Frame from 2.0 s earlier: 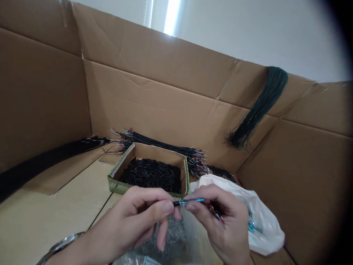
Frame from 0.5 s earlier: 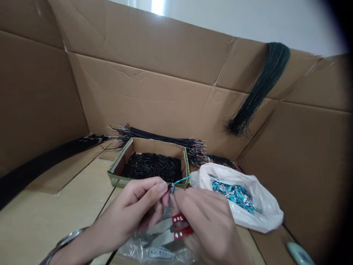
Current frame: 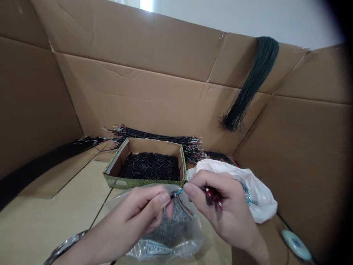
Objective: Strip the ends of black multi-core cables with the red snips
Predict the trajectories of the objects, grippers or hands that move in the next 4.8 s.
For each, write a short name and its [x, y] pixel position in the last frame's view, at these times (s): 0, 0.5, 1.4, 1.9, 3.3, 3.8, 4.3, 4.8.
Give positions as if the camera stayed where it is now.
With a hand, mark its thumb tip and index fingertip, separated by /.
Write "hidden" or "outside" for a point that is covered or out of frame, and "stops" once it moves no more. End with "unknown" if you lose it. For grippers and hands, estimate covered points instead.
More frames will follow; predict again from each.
red snips: [213, 197] [211, 193] [199, 186] [198, 186] [202, 194] [202, 195] [198, 178] [198, 184]
black multi-core cable: [172, 195] [170, 192] [166, 187] [167, 187] [161, 196] [161, 196] [161, 189] [167, 188]
left hand: [170, 193]/[166, 222] [166, 199]/[171, 199] [168, 191]/[166, 204] [167, 193]/[166, 202] [158, 199]/[161, 202] [161, 196]/[163, 201] [163, 188]/[166, 199] [164, 188]/[168, 206]
right hand: [184, 187]/[196, 208] [185, 187]/[193, 199] [177, 184]/[177, 185] [176, 188]/[174, 184] [181, 198]/[178, 201] [181, 199]/[185, 213] [179, 183]/[178, 177] [175, 183]/[172, 186]

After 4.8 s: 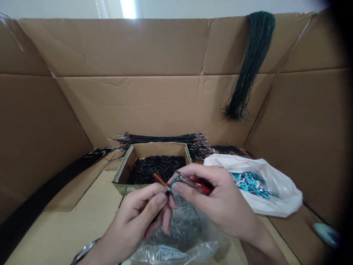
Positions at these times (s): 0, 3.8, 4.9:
black multi-core cable: [167, 192] [160, 194] [168, 191]
left hand: [164, 192]/[171, 210] [164, 197]/[175, 204] [167, 194]/[173, 199]
right hand: [173, 186]/[170, 190] outside [179, 188]/[177, 193]

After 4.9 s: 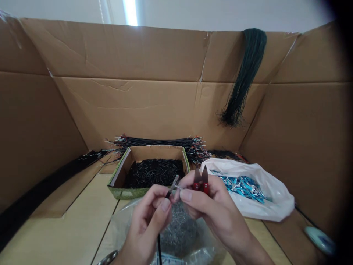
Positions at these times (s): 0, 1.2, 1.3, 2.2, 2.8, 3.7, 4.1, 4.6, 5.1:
red snips: [201, 184] [202, 195] [201, 194] [207, 192] [202, 188] [185, 189] [182, 192] [183, 213] [181, 215]
black multi-core cable: [168, 195] [170, 197] [170, 196] [169, 196] [165, 207] [171, 235] [163, 215] [155, 230] [164, 239]
left hand: [167, 199]/[173, 204] [166, 197]/[163, 212] [166, 198]/[164, 212] [167, 197]/[164, 211] [150, 187]/[158, 190] [163, 196]/[158, 219] [153, 191]/[147, 217] [154, 191]/[144, 216] [152, 195]/[152, 226]
right hand: [180, 192]/[178, 198] [173, 200]/[181, 206] [175, 197]/[184, 204] [174, 194]/[171, 186] [169, 196]/[174, 193] [159, 197]/[166, 200] [158, 210]/[157, 198] [157, 217]/[156, 216] [163, 219]/[159, 212]

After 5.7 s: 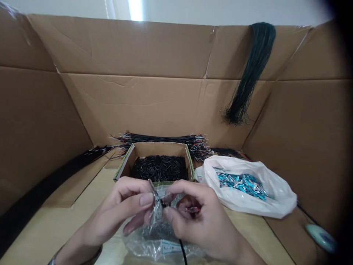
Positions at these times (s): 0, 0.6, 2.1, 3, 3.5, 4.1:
red snips: [192, 210] [203, 205] [192, 188] [193, 190] [191, 185] [192, 188]
black multi-core cable: [165, 206] [173, 215] [180, 220] [179, 216] [177, 216] [180, 223]
left hand: [151, 194]/[149, 221] [172, 200]/[159, 215] [172, 197]/[168, 212] [174, 200]/[169, 217] [166, 195]/[165, 213] [165, 185]/[166, 194]
right hand: [165, 217]/[162, 209] [170, 200]/[174, 206] [175, 200]/[179, 200] [170, 196]/[180, 206] [172, 194]/[180, 199] [173, 196]/[181, 204]

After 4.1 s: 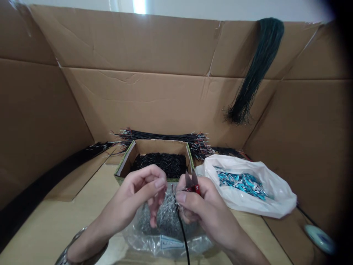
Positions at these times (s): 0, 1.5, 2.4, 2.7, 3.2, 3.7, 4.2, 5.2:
red snips: [192, 185] [194, 183] [208, 183] [201, 187] [194, 189] [236, 187] [231, 220] [213, 220]
black multi-core cable: [180, 219] [179, 210] [180, 209] [182, 212] [183, 230] [193, 222] [175, 202] [177, 208]
left hand: [165, 181]/[167, 190] [172, 186]/[168, 203] [177, 198]/[179, 223] [180, 200]/[181, 225] [172, 208]/[165, 233] [191, 228]/[198, 251] [177, 216]/[164, 233] [186, 214]/[175, 229]
right hand: [173, 192]/[181, 201] [175, 186]/[182, 197] [184, 175]/[190, 186] [179, 194]/[188, 209] [176, 202]/[186, 211] [206, 196]/[215, 208] [219, 221]/[218, 234] [202, 221]/[208, 231]

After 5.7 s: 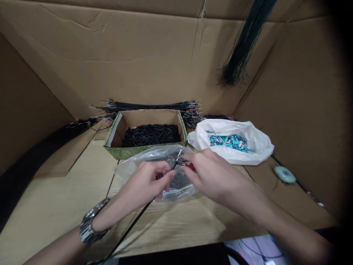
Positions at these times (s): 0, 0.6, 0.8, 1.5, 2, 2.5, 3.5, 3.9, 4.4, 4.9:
red snips: [188, 166] [195, 162] [192, 161] [197, 162] [184, 164] [191, 161] [180, 163] [193, 165] [190, 167] [188, 170]
black multi-core cable: [173, 168] [169, 158] [171, 160] [169, 156] [174, 163] [169, 157] [171, 161] [168, 155] [173, 160] [172, 160]
left hand: [177, 172]/[170, 184] [171, 163]/[172, 173] [175, 166]/[169, 180] [171, 160]/[171, 167] [175, 166]/[168, 183] [172, 158]/[169, 171] [168, 168]/[167, 175] [167, 161]/[166, 172] [175, 167]/[166, 185] [176, 165]/[172, 177]
right hand: [184, 165]/[187, 173] [190, 163]/[197, 174] [188, 162]/[191, 170] [192, 163]/[191, 165] [184, 167]/[183, 177] [186, 162]/[185, 167] [185, 167]/[179, 170] [189, 165]/[187, 168] [183, 169]/[178, 174] [194, 180]/[185, 165]

